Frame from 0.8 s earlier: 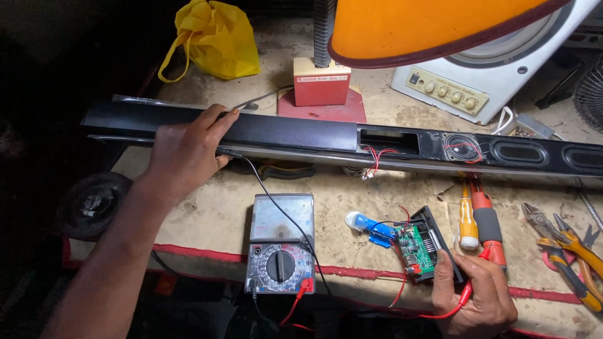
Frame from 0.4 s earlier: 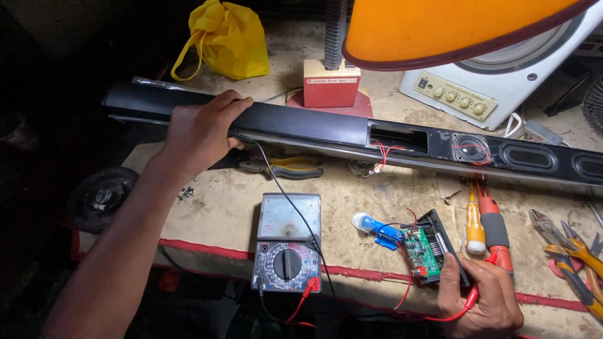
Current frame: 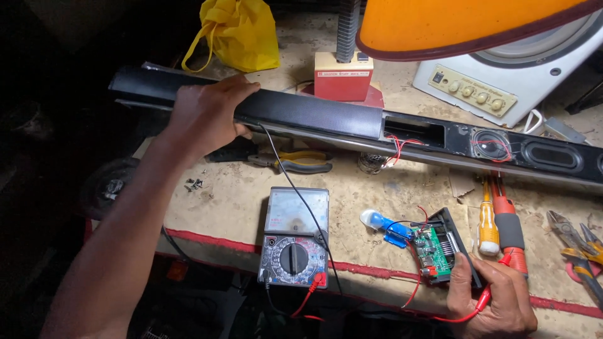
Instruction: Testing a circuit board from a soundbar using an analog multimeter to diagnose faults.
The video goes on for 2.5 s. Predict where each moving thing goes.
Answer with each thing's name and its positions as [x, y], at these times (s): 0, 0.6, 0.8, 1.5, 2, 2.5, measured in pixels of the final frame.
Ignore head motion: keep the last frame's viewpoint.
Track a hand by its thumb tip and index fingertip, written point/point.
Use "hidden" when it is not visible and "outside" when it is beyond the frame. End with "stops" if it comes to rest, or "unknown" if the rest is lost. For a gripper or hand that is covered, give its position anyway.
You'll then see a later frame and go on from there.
analog multimeter: [296, 237] [296, 237] [296, 237] [296, 237] [294, 236] [292, 210]
black test probe with lead: [253, 126] [258, 130] [260, 138] [243, 164] [275, 297] [275, 280]
left hand: [247, 134]/[256, 82] [251, 135]/[258, 91] [254, 144]/[263, 97] [264, 165]/[258, 120] [286, 290]/[301, 250] [291, 256]/[302, 237]

